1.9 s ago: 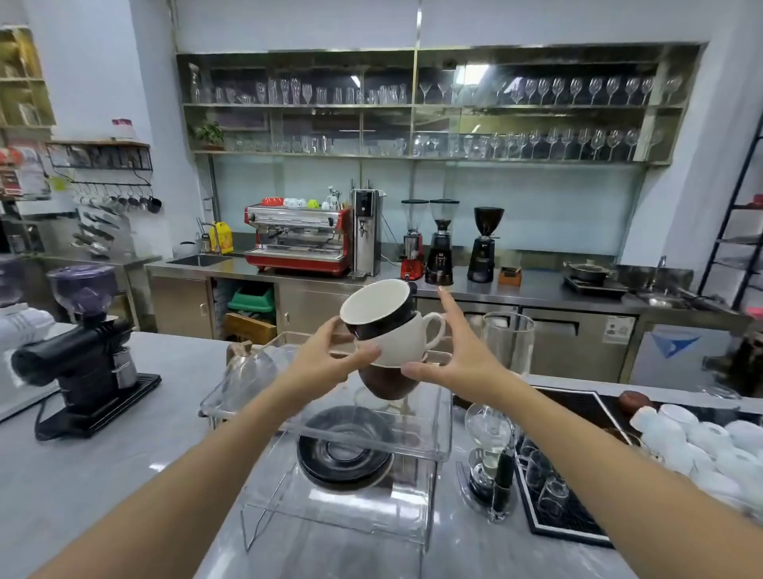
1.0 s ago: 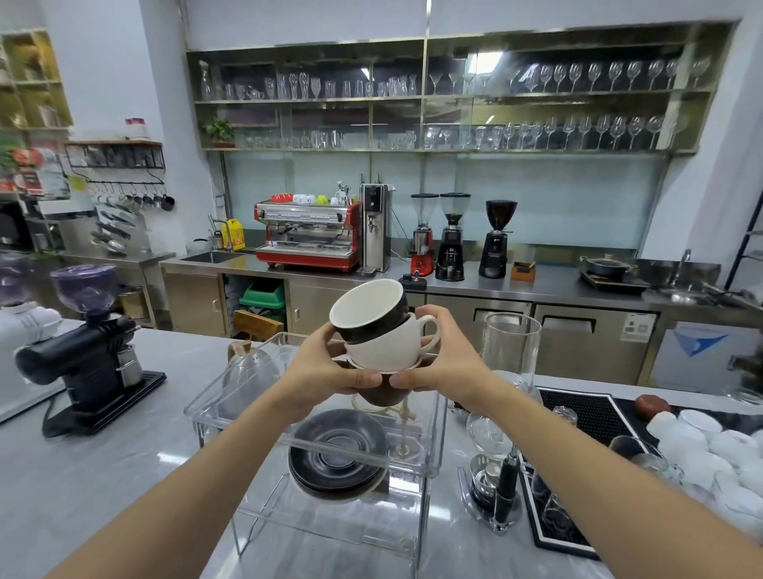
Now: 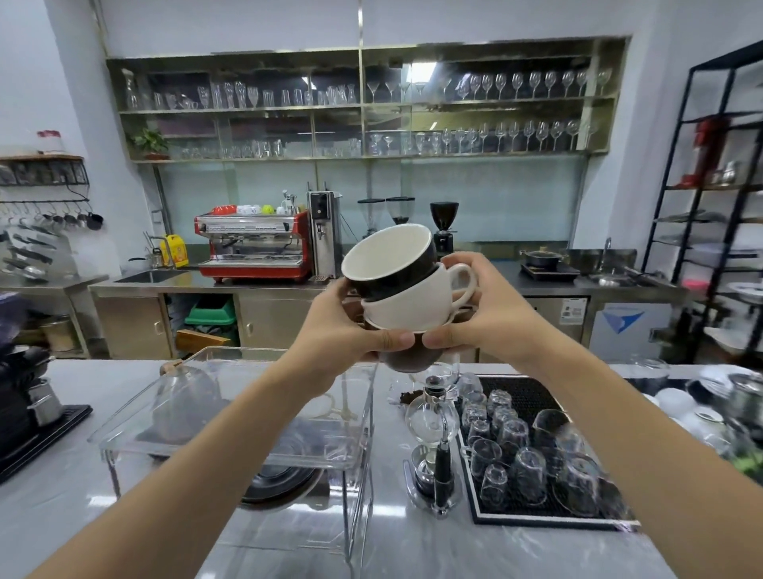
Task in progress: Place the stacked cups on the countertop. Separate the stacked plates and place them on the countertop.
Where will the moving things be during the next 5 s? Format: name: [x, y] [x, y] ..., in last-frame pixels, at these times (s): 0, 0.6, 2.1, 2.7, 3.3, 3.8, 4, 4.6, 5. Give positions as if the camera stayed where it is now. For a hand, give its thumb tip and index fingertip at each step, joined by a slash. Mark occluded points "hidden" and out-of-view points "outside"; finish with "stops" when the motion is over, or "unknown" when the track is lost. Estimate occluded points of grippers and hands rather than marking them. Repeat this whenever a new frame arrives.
black cup with white interior: [390, 261] [459, 357] [413, 511] stops
white cup: [410, 303] [481, 401] [438, 544] [441, 547] [434, 555] stops
brown cup with white interior: [410, 355] [482, 442] outside outside outside stops
left hand: [409, 353]/[386, 287] [486, 451]/[446, 367] outside/[400, 518] outside/[401, 527] outside/[425, 574] outside outside [209, 575]/[215, 516] [214, 485]/[222, 454]
right hand: [427, 347]/[435, 269] [497, 448]/[506, 360] outside/[441, 497] outside/[447, 491] outside/[461, 573] outside outside [242, 573]/[276, 490] [271, 493]/[298, 441]

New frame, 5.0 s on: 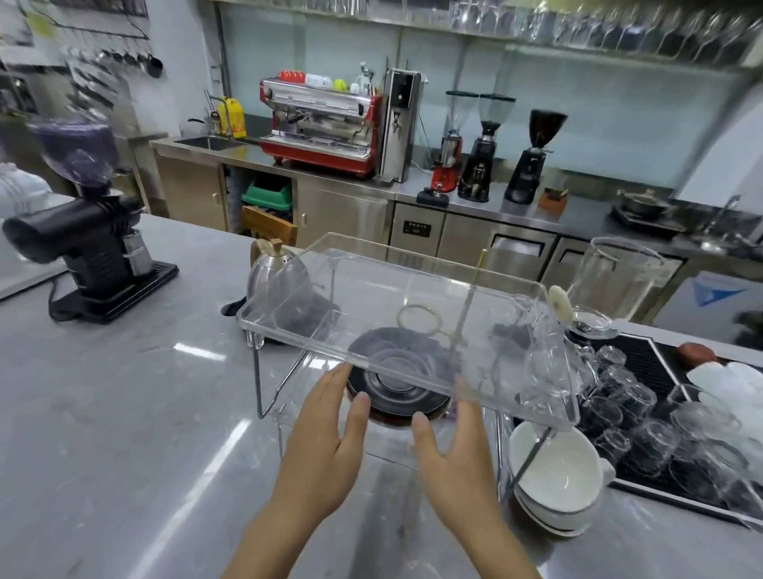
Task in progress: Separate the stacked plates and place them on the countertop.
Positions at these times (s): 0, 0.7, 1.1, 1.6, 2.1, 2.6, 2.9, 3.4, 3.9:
black saucer: [399, 372] [399, 372] [396, 382] [391, 395] [364, 478] outside outside outside outside
brown saucer: [398, 386] [398, 386] [394, 395] [389, 408] [363, 491] outside outside outside outside
left hand: [364, 395]/[357, 359] [374, 334]/[374, 339] unknown
right hand: [416, 414]/[446, 366] [439, 380]/[436, 356] unknown

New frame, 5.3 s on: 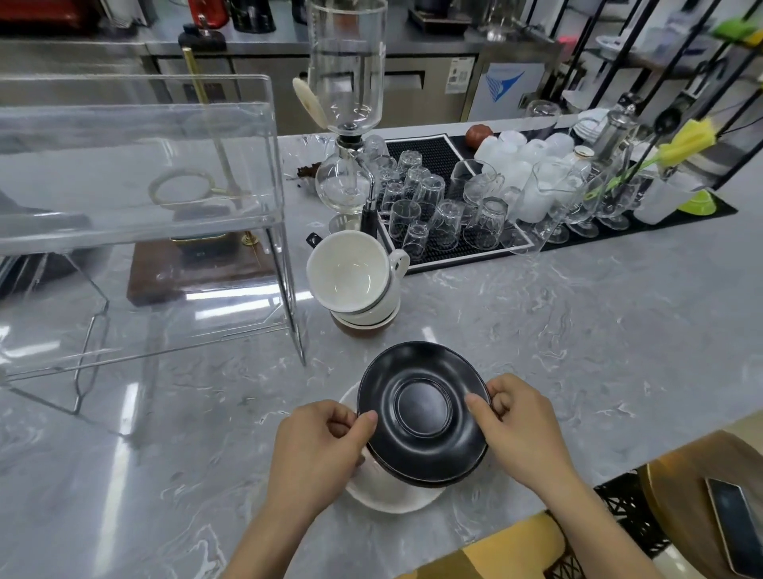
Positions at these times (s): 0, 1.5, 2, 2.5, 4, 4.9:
black saucer: [423, 409] [536, 390] [536, 391] [536, 364] [478, 299] [484, 297]
brown saucer: [421, 421] [527, 401] [521, 392] [515, 383] stops
left hand: [370, 414]/[361, 437] [499, 406]/[501, 422] [494, 403]/[486, 422] [493, 378]/[490, 395] [445, 308]/[439, 322] [503, 336]/[455, 297]
right hand: [469, 393]/[484, 409] [558, 369]/[576, 372] [558, 362]/[585, 369] [559, 344]/[597, 354] [498, 284]/[525, 288] [501, 330]/[481, 285]

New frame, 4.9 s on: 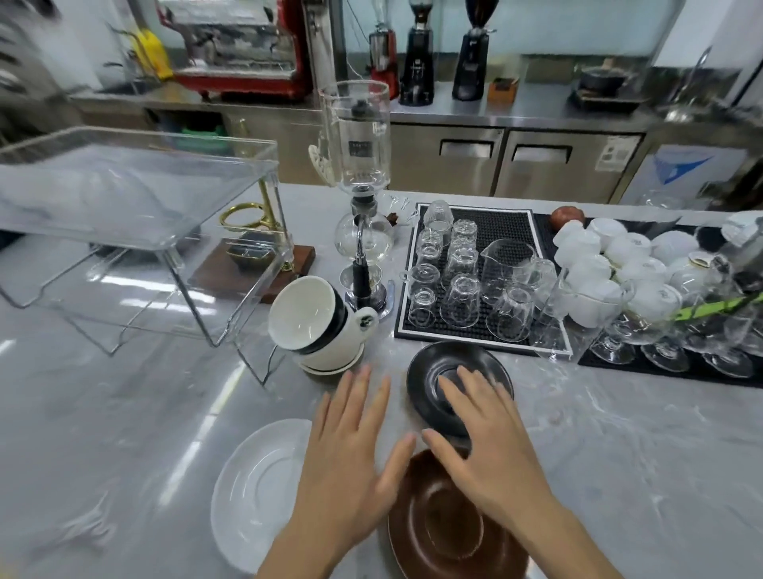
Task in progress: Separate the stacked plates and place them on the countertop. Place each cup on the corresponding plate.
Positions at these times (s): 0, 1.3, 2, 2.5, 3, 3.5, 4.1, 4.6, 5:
black cup with white interior: [308, 315] [308, 315] [305, 316] [304, 304] [341, 318] [406, 321] [459, 347] [462, 366] [463, 371]
left hand: [410, 435]/[387, 373] [322, 353]/[278, 312] [323, 347]/[283, 309] [326, 343]/[279, 294] [361, 382]/[313, 309] [416, 373]/[373, 303] [428, 352]/[426, 326] [433, 365]/[440, 344] [431, 367]/[442, 349]
right hand: [425, 430]/[436, 373] [315, 345]/[330, 271] [321, 347]/[324, 277] [322, 342]/[318, 263] [354, 366]/[359, 274] [429, 367]/[426, 284] [492, 344]/[478, 318] [496, 358]/[478, 340] [495, 361]/[475, 342]

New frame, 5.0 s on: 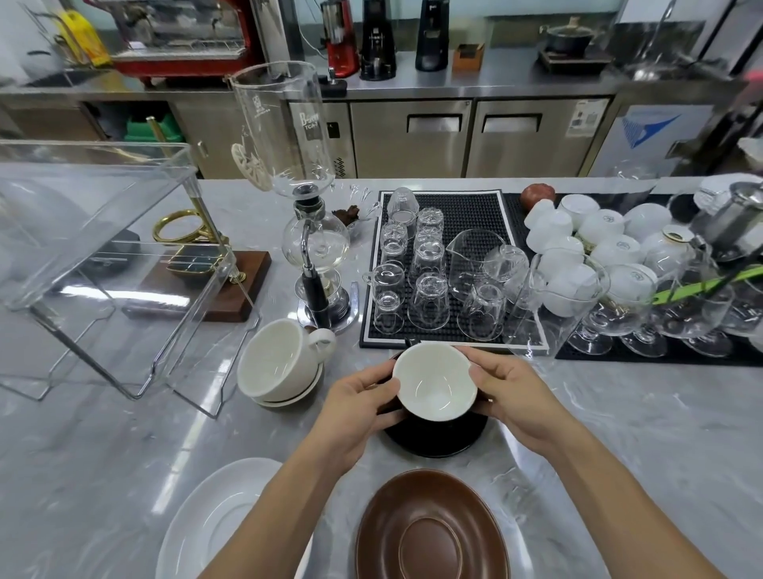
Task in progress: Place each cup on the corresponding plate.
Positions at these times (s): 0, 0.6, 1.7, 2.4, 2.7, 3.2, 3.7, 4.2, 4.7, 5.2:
white cup: [279, 362] [279, 362] [279, 362] [279, 362] [266, 361] [270, 361] [246, 374] [213, 420] [166, 487] [185, 541]
left hand: [400, 384]/[409, 363] [398, 388]/[407, 365] [274, 406]/[306, 414] [198, 384]/[231, 388] [199, 372]/[236, 374] [199, 372]/[235, 372] [185, 392]/[222, 378] [170, 440]/[196, 414] [130, 502]/[159, 466] [144, 550]/[157, 530]
right hand: [467, 370]/[445, 350] [466, 374]/[447, 356] [393, 370]/[385, 374] [312, 325]/[317, 334] [307, 329]/[305, 336] [316, 330]/[306, 339] [313, 323]/[291, 342] [290, 354]/[271, 368] [243, 406]/[221, 420] [235, 477]/[216, 468]

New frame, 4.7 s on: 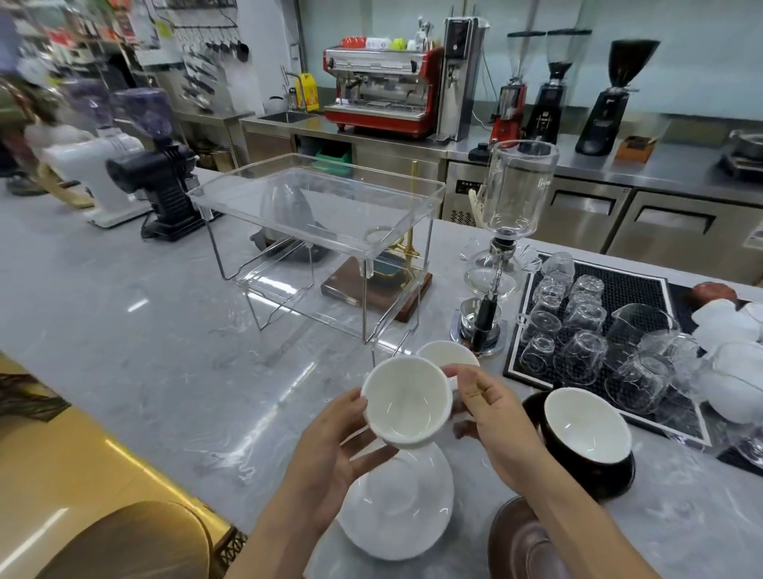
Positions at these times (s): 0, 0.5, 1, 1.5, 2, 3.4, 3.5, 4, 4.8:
white cup: [407, 401] [386, 451] [387, 462] [391, 468] [394, 469] [402, 463] stops
left hand: [371, 405]/[378, 393] [348, 449]/[354, 440] [349, 459]/[357, 453] [355, 461]/[359, 452] [358, 468]/[360, 456] [446, 453]/[419, 377] [452, 442]/[423, 368] [466, 405]/[447, 333] [465, 402]/[457, 343]
right hand: [457, 370]/[433, 376] [416, 427]/[403, 414] [414, 438]/[404, 429] [418, 442]/[405, 435] [418, 449]/[411, 442] [454, 439]/[477, 370] [455, 432]/[477, 367] [452, 402]/[452, 337] [450, 400]/[449, 345]

